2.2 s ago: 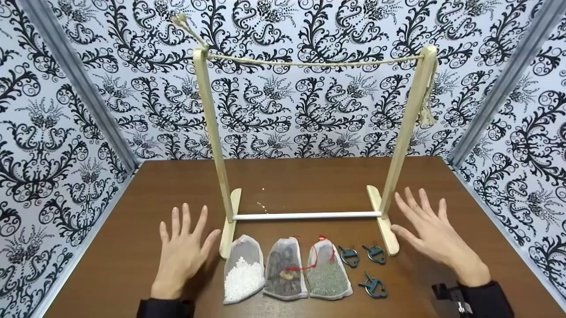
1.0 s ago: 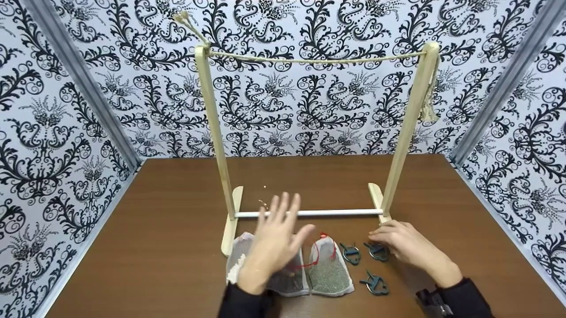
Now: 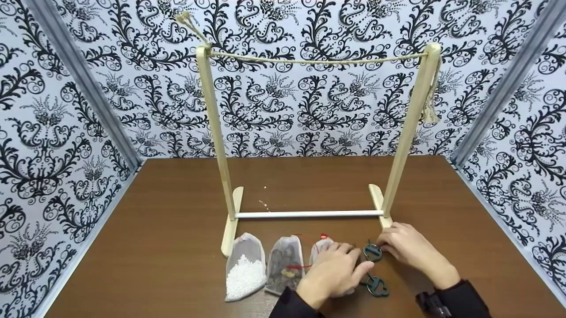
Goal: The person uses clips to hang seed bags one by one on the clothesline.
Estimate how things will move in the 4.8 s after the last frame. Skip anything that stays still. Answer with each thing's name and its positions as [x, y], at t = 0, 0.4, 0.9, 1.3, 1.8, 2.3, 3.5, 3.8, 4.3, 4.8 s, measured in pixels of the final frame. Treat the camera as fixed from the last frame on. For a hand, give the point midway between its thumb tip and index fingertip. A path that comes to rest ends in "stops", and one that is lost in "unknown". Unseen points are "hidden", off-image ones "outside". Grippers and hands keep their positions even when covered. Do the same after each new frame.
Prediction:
teal clip with metal ring: [373, 252] [363, 237] [352, 241] [348, 245] stops
left hand: [369, 259] [356, 242] [353, 245] [349, 249] stops
right hand: [381, 250] [377, 238] [366, 247] [361, 251] [353, 244] stops

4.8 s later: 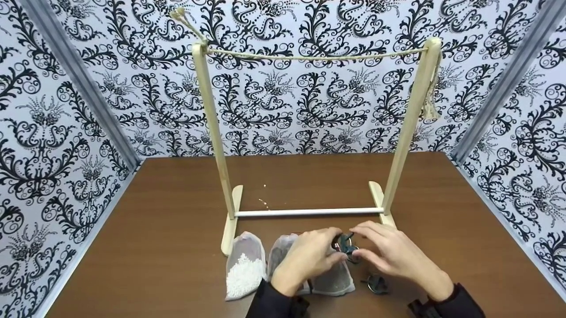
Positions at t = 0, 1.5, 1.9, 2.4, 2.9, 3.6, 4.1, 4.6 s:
mesh bag of green seeds: [334, 278] [334, 278] [334, 278] [334, 278] [334, 268] [336, 262] [337, 255] [339, 251]
teal clip with metal ring: [346, 244] [352, 237] [351, 240] [352, 239] [354, 240] [355, 236] [357, 232] [358, 231]
left hand: [346, 247] [322, 253] [322, 253] [319, 254] [325, 249] [330, 241] [334, 236] [335, 235]
right hand: [353, 244] [361, 239] [361, 241] [360, 242] [361, 243] [361, 237] [365, 233] [366, 233]

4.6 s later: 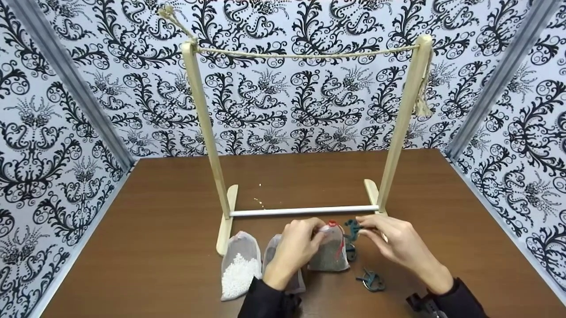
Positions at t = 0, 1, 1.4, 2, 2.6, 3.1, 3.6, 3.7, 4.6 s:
mesh bag of green seeds: [331, 250] [332, 238] [335, 213] [341, 148] [337, 101] [342, 95] [343, 99] [343, 101] [347, 105]
teal clip with metal ring: [353, 229] [357, 218] [363, 188] [372, 112] [383, 48] [369, 55] [363, 60] [363, 61] [358, 65]
left hand: [330, 233] [333, 226] [337, 201] [342, 132] [332, 84] [336, 76] [338, 79] [338, 80] [344, 83]
right hand: [361, 231] [366, 222] [375, 192] [387, 113] [403, 44] [385, 49] [381, 55] [381, 55] [375, 58]

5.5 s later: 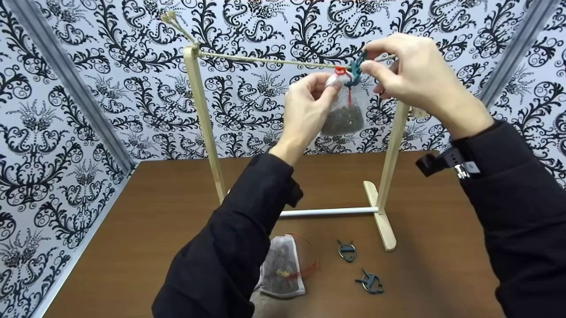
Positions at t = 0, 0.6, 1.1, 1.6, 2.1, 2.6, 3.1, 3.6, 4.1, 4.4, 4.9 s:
mesh bag of green seeds: [343, 108] [346, 110] [342, 120] [350, 122] [351, 121] [346, 117] stops
left hand: [343, 85] [346, 89] [343, 99] [345, 123] [335, 147] [332, 191] [340, 230] [343, 252] stops
right hand: [364, 66] [359, 67] [356, 94] [359, 115] [368, 135] [368, 186] [355, 243] [354, 247] [355, 254] [353, 256] [350, 250]

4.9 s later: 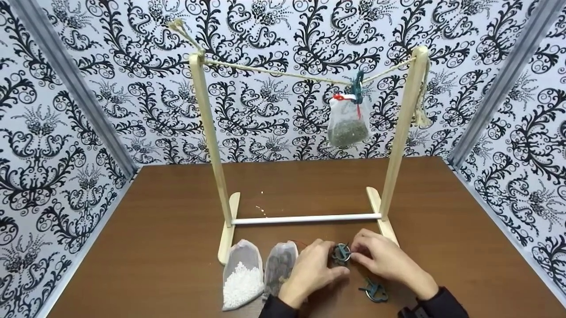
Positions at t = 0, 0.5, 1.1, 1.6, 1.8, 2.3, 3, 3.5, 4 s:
teal clip with metal ring: [341, 254] [340, 252] [338, 254] [339, 251] [338, 249] [339, 252] [340, 253] [340, 253] [344, 242]
left hand: [344, 261] [342, 256] [341, 260] [341, 255] [342, 253] [345, 256] [343, 257] [343, 255] [328, 241]
right hand: [353, 257] [350, 255] [347, 257] [347, 246] [348, 246] [350, 250] [349, 253] [348, 252] [352, 245]

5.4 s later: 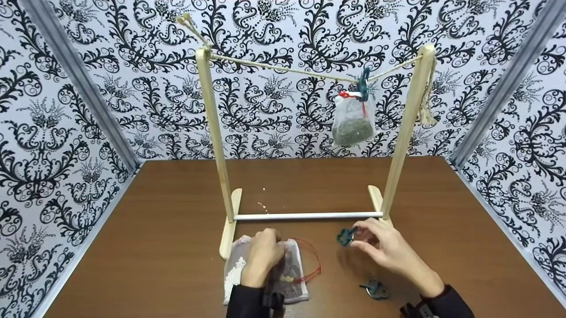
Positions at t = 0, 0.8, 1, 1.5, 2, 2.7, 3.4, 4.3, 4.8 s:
mesh bag of dark brown seeds: [290, 273] [290, 273] [291, 273] [291, 272] [290, 272] [295, 260] [308, 169] [308, 120] [309, 116]
teal clip with metal ring: [346, 236] [346, 244] [345, 246] [345, 246] [341, 250] [347, 220] [338, 157] [329, 81] [332, 73]
left hand: [282, 249] [288, 250] [288, 249] [289, 248] [288, 247] [301, 237] [308, 154] [304, 99] [305, 93]
right hand: [354, 240] [354, 243] [354, 247] [353, 246] [350, 247] [355, 218] [351, 156] [347, 81] [346, 67]

